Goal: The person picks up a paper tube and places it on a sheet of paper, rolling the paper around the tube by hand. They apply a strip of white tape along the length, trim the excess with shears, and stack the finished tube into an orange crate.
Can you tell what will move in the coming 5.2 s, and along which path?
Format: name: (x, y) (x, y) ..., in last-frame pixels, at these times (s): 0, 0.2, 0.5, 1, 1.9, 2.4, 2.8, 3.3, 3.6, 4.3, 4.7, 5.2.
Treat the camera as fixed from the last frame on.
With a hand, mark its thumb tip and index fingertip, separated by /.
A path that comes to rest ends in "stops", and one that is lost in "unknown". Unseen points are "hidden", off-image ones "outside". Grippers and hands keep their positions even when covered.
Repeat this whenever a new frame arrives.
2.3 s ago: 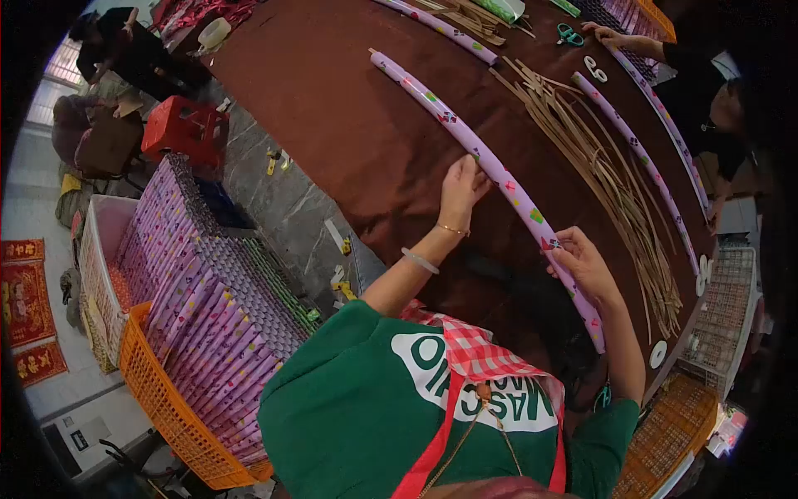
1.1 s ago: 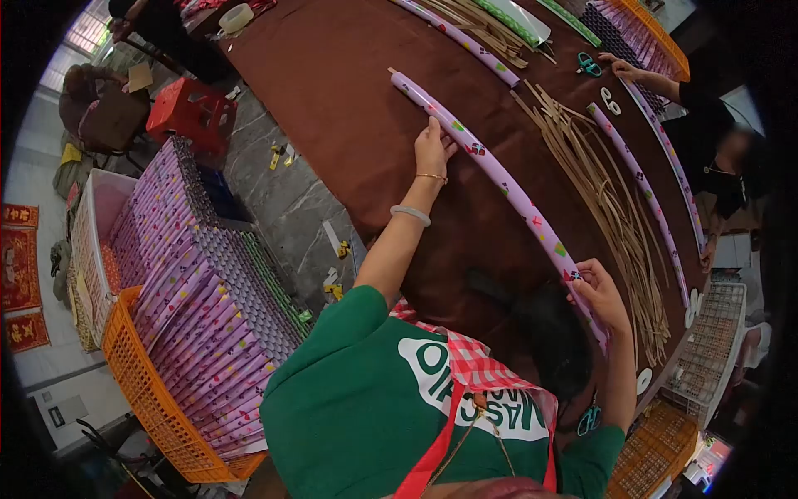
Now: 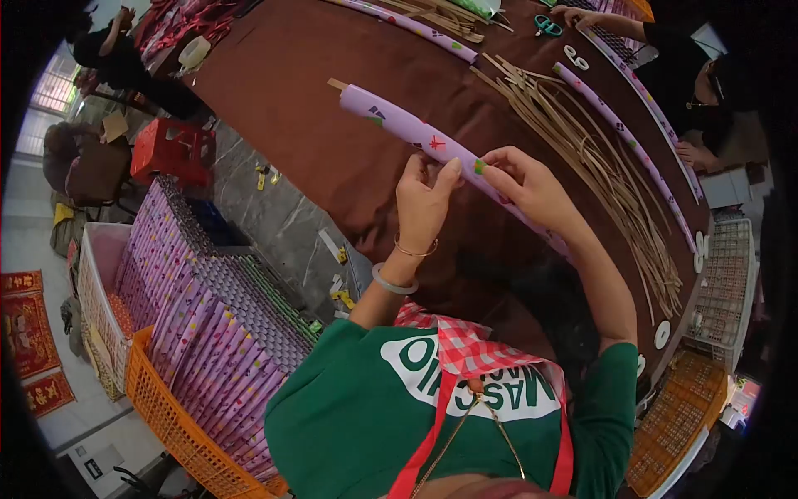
purple patterned paper tube with bamboo strip: (480, 172) (472, 176) (467, 178) (468, 183) (478, 193) (481, 197) (485, 196) (467, 188) (473, 186) (484, 177) (494, 194) (507, 209)
left hand: (454, 162)/(447, 160) (453, 164)/(442, 161) (443, 163)/(440, 171) (444, 166)/(439, 175) (420, 161)/(430, 164) (438, 177)/(441, 170) (442, 180)/(442, 165) (391, 142)/(395, 143) (378, 129)/(381, 130) (492, 179)/(485, 168) (507, 200)/(500, 191) (523, 217)/(529, 176)
right hand: (490, 171)/(485, 162) (468, 174)/(469, 177) (465, 179)/(471, 175) (465, 184)/(473, 180) (504, 225)/(494, 206) (510, 230)/(499, 213) (515, 230)/(502, 212) (560, 268)/(554, 245) (584, 281)/(586, 260) (578, 272)/(588, 254) (563, 261)/(570, 244) (536, 241)/(533, 245)

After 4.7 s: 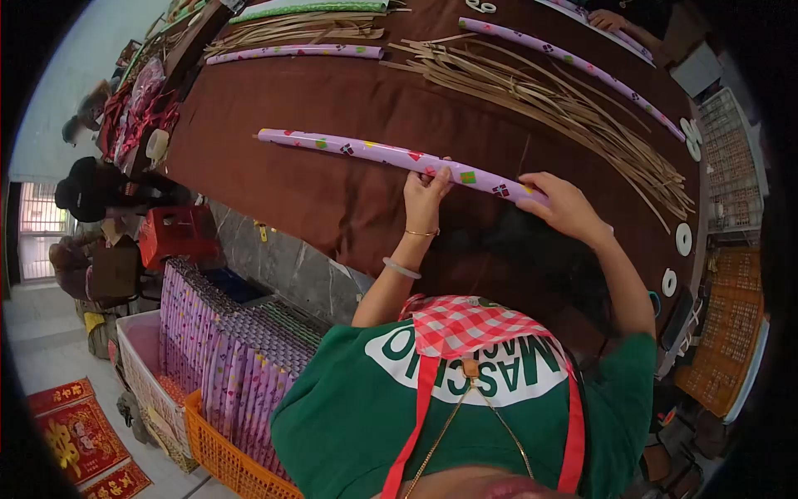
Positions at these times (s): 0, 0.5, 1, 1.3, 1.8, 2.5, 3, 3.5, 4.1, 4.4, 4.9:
purple patterned paper tube with bamboo strip: (430, 166) (433, 175) (456, 217) (461, 227) (467, 238) (467, 244) (472, 242) (482, 243) (477, 247) (473, 250) (472, 251)
left hand: (445, 166)/(439, 162) (450, 175)/(436, 136) (472, 211)/(461, 216) (477, 223)/(468, 228) (481, 234)/(465, 237) (484, 239)/(476, 228) (461, 235)/(457, 236) (502, 233)/(479, 238) (502, 251)/(486, 253) (500, 253)/(483, 256) (505, 255)/(486, 262)
right hand: (524, 202)/(527, 182) (474, 193)/(480, 198) (488, 226)/(499, 233) (479, 232)/(492, 239) (488, 242)/(491, 247) (487, 249)/(490, 258) (518, 226)/(510, 253) (516, 223)/(515, 257) (517, 254)/(514, 267) (516, 261)/(516, 271) (518, 260)/(520, 275)

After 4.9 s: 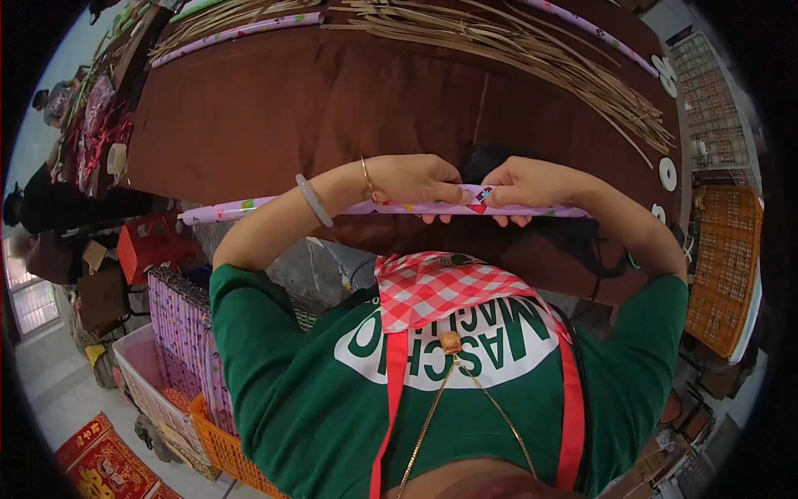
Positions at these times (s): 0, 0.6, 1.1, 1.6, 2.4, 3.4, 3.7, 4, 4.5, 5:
purple patterned paper tube with bamboo strip: (436, 200) (435, 201) (435, 201) (435, 203) (448, 195) (282, 55) (223, 49) (217, 47) stops
left hand: (473, 199)/(455, 209) (475, 201)/(455, 212) (473, 199)/(456, 211) (474, 200)/(454, 213) (481, 197)/(467, 199) (296, 34)/(282, 24) (290, 115)/(257, 112) unknown
right hand: (489, 202)/(494, 219) (492, 203)/(492, 219) (491, 205)/(492, 219) (490, 208)/(491, 220) (493, 188)/(474, 197) (412, 63)/(409, 41) (302, 41)/(306, 26) (296, 37)/(300, 23) (303, 117)/(294, 106) (335, 165)/(315, 153)

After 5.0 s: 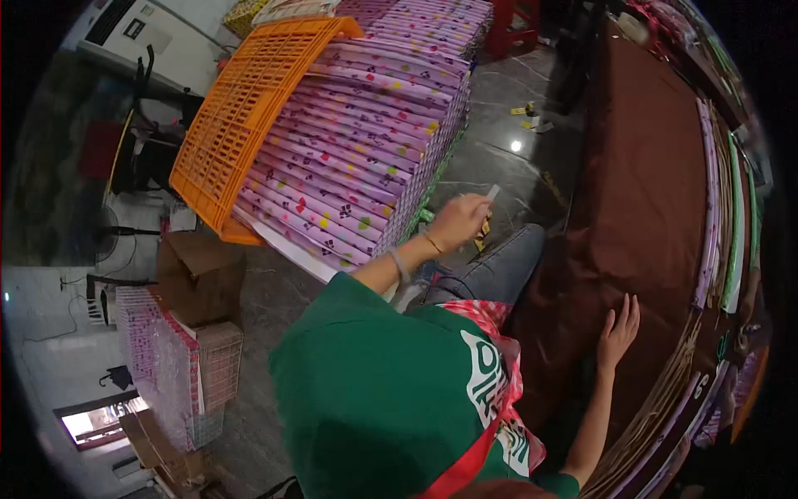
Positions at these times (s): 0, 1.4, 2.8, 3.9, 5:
purple patterned paper roll with loose white edge: hidden (413, 90) hidden (574, 450) (556, 456)
left hand: (484, 210)/(490, 200) (481, 127)/(490, 113) unknown
right hand: (613, 311)/(626, 294) (612, 313)/(629, 300) (701, 388)/(709, 375) (572, 464)/(576, 468) outside

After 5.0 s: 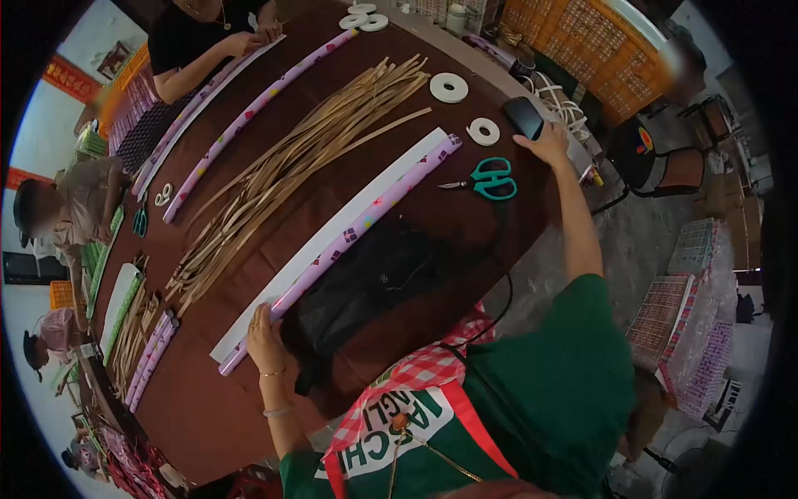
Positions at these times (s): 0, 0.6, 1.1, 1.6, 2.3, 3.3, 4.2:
purple patterned paper roll with loose white edge: (343, 241) (343, 241) (343, 241) (341, 244) (325, 262) (297, 285) (279, 302)
small white tape roll: (484, 131) (484, 131) (484, 131) (484, 131) (482, 131) (348, 187) (269, 311)
teal-handled shears: (484, 180) (484, 180) (504, 179) (509, 182) (509, 182) hidden hidden
left hand: (277, 322)/(266, 305) (275, 324)/(266, 306) (277, 321)/(267, 306) (279, 320)/(266, 307) (282, 319)/(266, 307) (286, 318)/(266, 303) (214, 340)/(217, 336)
right hand: (515, 139)/(545, 121) (508, 162)/(520, 136) (504, 194)/(501, 175) (370, 230)/(360, 217) (481, 143)/(485, 123) (362, 193)/(355, 187) (244, 302)/(266, 315)

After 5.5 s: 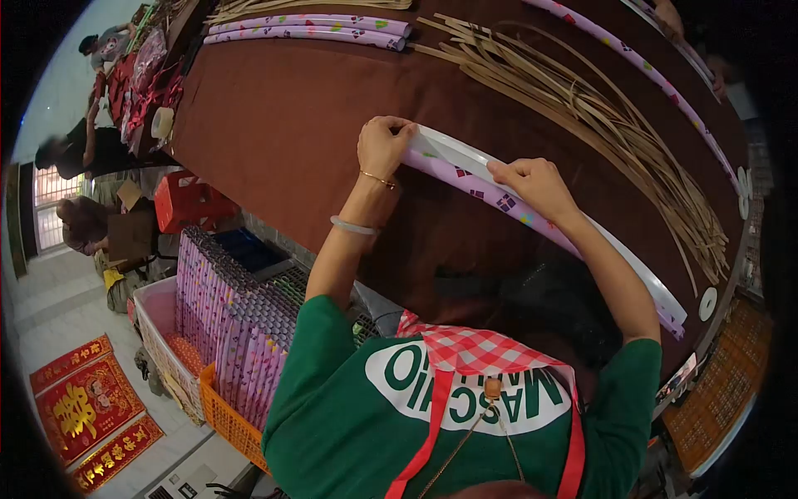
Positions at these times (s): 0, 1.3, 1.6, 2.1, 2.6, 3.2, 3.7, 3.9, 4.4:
small white tape roll: (504, 168) (522, 178) (517, 177) (516, 174) (517, 173) (555, 187) (601, 226) (604, 237) (627, 232)
right hand: (493, 167)/(511, 185) (513, 173)/(516, 187) (507, 172)/(517, 187) (506, 165)/(515, 189) (505, 164)/(516, 190) (539, 176)/(546, 201) (585, 221)/(586, 223) (592, 233)/(595, 230) (615, 230)/(620, 233)

